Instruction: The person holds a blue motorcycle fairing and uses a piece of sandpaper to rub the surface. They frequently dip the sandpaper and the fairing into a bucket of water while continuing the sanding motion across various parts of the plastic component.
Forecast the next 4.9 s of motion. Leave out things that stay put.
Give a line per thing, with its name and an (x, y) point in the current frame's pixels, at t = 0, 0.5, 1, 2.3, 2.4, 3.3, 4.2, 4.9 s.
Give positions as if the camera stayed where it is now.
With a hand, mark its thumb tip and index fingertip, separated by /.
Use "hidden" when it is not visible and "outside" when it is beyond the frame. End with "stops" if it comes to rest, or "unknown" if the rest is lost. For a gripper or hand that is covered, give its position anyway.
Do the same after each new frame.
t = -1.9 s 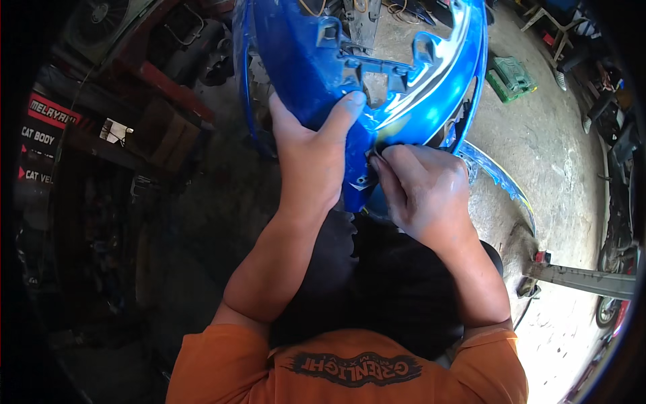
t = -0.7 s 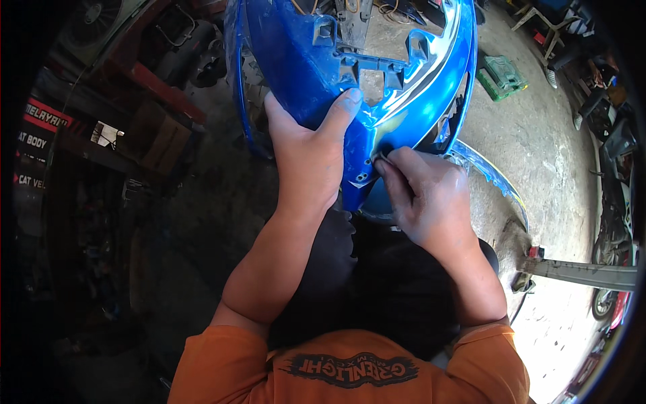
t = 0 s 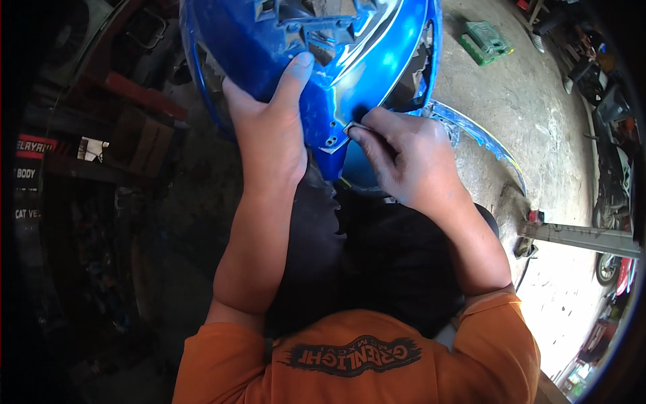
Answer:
blue motorcycle fairing: (319, 73) (325, 70) (313, 65) (327, 71) (332, 70) (337, 70) (332, 70) (324, 51)
folded piece of sandpaper: (357, 127) (357, 129) (373, 109) (380, 123) (355, 130) (395, 118) stops
left hand: (298, 54)/(273, 43) (306, 56)/(275, 44) (291, 55)/(265, 44) (308, 58)/(277, 45) (314, 57)/(280, 44) (327, 59)/(279, 47) (323, 57)/(275, 48) (336, 65)/(284, 51)
right hand: (358, 134)/(373, 137) (359, 138)/(380, 142) (372, 119)/(392, 127) (379, 130)/(401, 130) (366, 144)/(386, 142) (383, 122)/(402, 123) (381, 128)/(399, 130) (384, 127)/(405, 128)

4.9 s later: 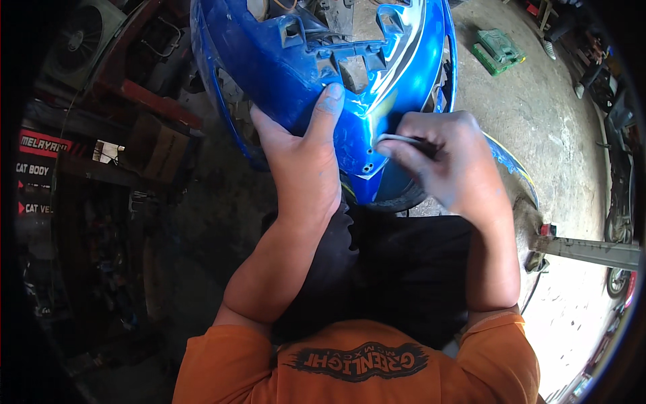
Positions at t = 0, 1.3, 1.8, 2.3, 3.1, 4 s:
folded piece of sandpaper: (402, 139) (385, 141) (388, 135) (383, 135) (387, 140) (400, 127)
left hand: (336, 87)/(288, 72) (327, 86)/(277, 70) (320, 87)/(273, 75) (320, 93)/(279, 78) (321, 89)/(270, 78) (333, 94)/(281, 80)
right hand: (386, 147)/(407, 148) (365, 150)/(388, 149) (370, 144)/(389, 146) (365, 142)/(386, 146) (365, 147)/(389, 147) (375, 132)/(394, 133)

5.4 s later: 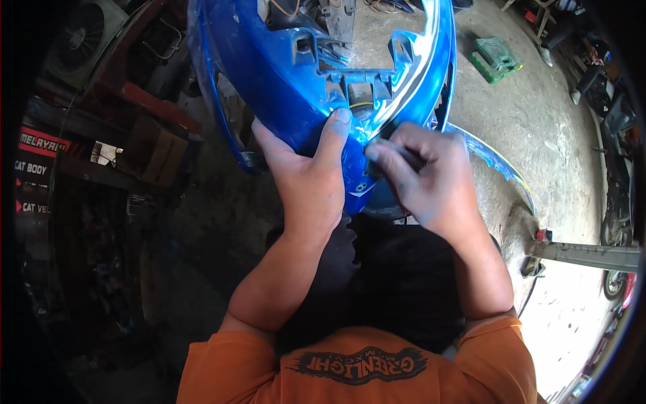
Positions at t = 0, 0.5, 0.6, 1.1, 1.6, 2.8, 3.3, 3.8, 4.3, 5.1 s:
blue motorcycle fairing: (331, 95) (325, 97) (329, 96) (308, 94) (307, 93) (318, 96) (307, 95) (314, 92) (302, 92) (305, 92)
folded piece of sandpaper: (398, 149) (389, 162) (402, 137) (389, 153) (385, 161) (382, 152) (383, 154) (385, 129) (379, 155) (375, 164)
left hand: (341, 113)/(285, 93) (337, 113)/(283, 95) (342, 113)/(285, 96) (318, 109)/(269, 100) (316, 110)/(272, 96) (333, 110)/(276, 92) (321, 111)/(263, 98) (325, 111)/(268, 98) (312, 110)/(268, 98) (318, 107)/(269, 94)
right hand: (370, 156)/(390, 165) (368, 168)/(387, 176) (379, 140)/(395, 155) (365, 154)/(383, 170) (362, 157)/(377, 172) (360, 148)/(373, 161) (357, 151)/(373, 163) (357, 138)/(375, 153) (357, 151)/(373, 163) (354, 159)/(368, 171)

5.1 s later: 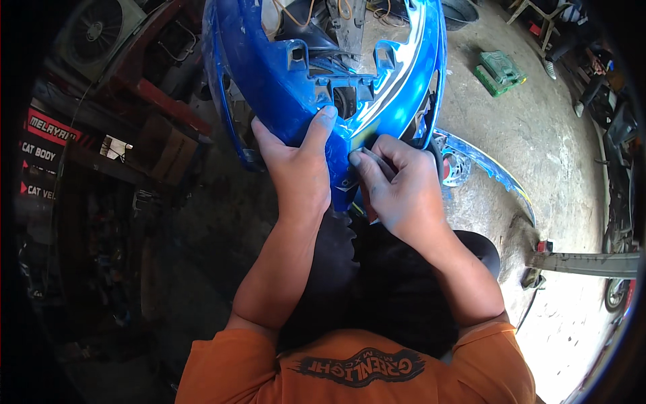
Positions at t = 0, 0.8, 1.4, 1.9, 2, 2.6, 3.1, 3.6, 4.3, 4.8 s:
blue motorcycle fairing: (317, 95) (331, 100) (320, 99) (322, 94) (321, 98) (327, 100) (319, 96) (300, 93) (295, 91) (294, 95)
folded piece of sandpaper: (378, 163) (392, 145) (384, 150) (386, 133) (383, 153) (388, 156) (403, 149) (390, 167) (377, 178) (365, 185)
left hand: (328, 108)/(283, 95) (340, 115)/(289, 97) (329, 112)/(285, 99) (332, 110)/(287, 95) (332, 111)/(287, 96) (336, 112)/(290, 98) (328, 110)/(283, 99) (300, 107)/(268, 95) stops
right hand: (359, 157)/(372, 169) (368, 144)/(382, 158) (363, 150)/(379, 161) (363, 135)/(378, 151) (360, 157)/(374, 166) (368, 155)/(382, 164) (382, 132)/(389, 146) (374, 149)/(386, 163) (360, 158)/(378, 167) (351, 171)/(369, 183)

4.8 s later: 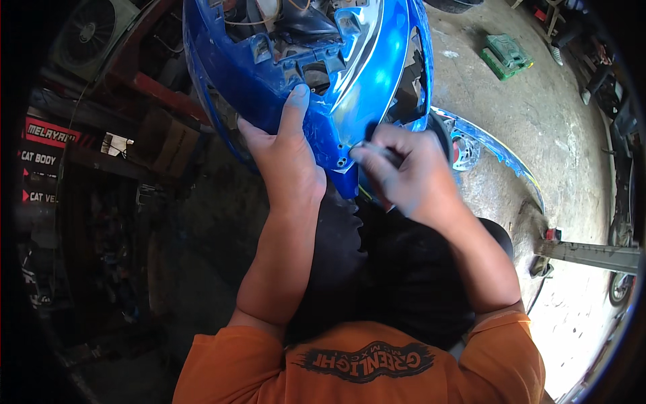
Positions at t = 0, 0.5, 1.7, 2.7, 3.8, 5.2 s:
blue motorcycle fairing: (297, 75) (290, 75) (316, 72) (313, 71) (319, 69) (327, 70)
folded piece of sandpaper: (376, 170) (372, 177) (382, 152) (377, 170) (387, 162) (433, 110)
left hand: (300, 85)/(264, 78) (293, 84)/(255, 82) (339, 97)/(282, 87) (330, 91)/(273, 78) (332, 102)/(276, 79) (338, 109)/(282, 73)
right hand: (361, 154)/(380, 167) (356, 151)/(373, 175) (369, 112)/(376, 134) (356, 131)/(371, 162) (361, 121)/(375, 149) (421, 65)/(424, 99)

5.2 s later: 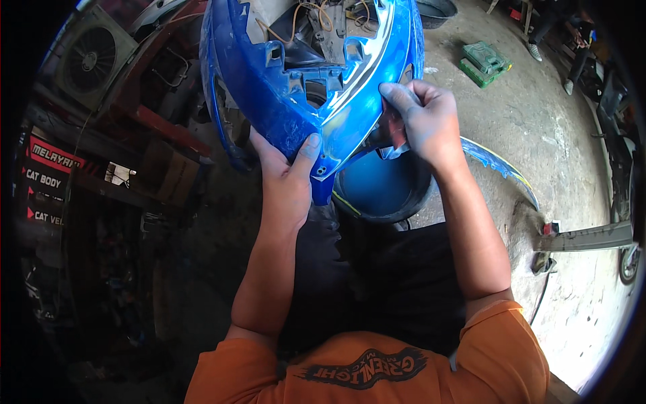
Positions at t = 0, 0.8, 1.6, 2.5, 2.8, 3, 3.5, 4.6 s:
blue motorcycle fairing: (303, 103) (287, 108) (291, 108) (296, 109) (301, 108) (296, 108) (300, 103) (304, 107)
folded piece of sandpaper: (395, 125) (364, 169) (356, 185) (361, 185) (365, 183) (360, 181) (387, 175) (368, 188)
left hand: (313, 136)/(267, 108) (296, 132)/(256, 114) (299, 130)/(258, 117) (304, 130)/(264, 115) (311, 130)/(268, 114) (306, 129)/(266, 115) (310, 126)/(265, 108) (315, 132)/(270, 114)
right hand: (380, 88)/(386, 117) (341, 142)/(354, 161) (331, 152)/(349, 170) (338, 154)/(354, 170) (339, 155)/(358, 171) (336, 154)/(354, 169) (363, 149)/(375, 167) (343, 157)/(361, 177)

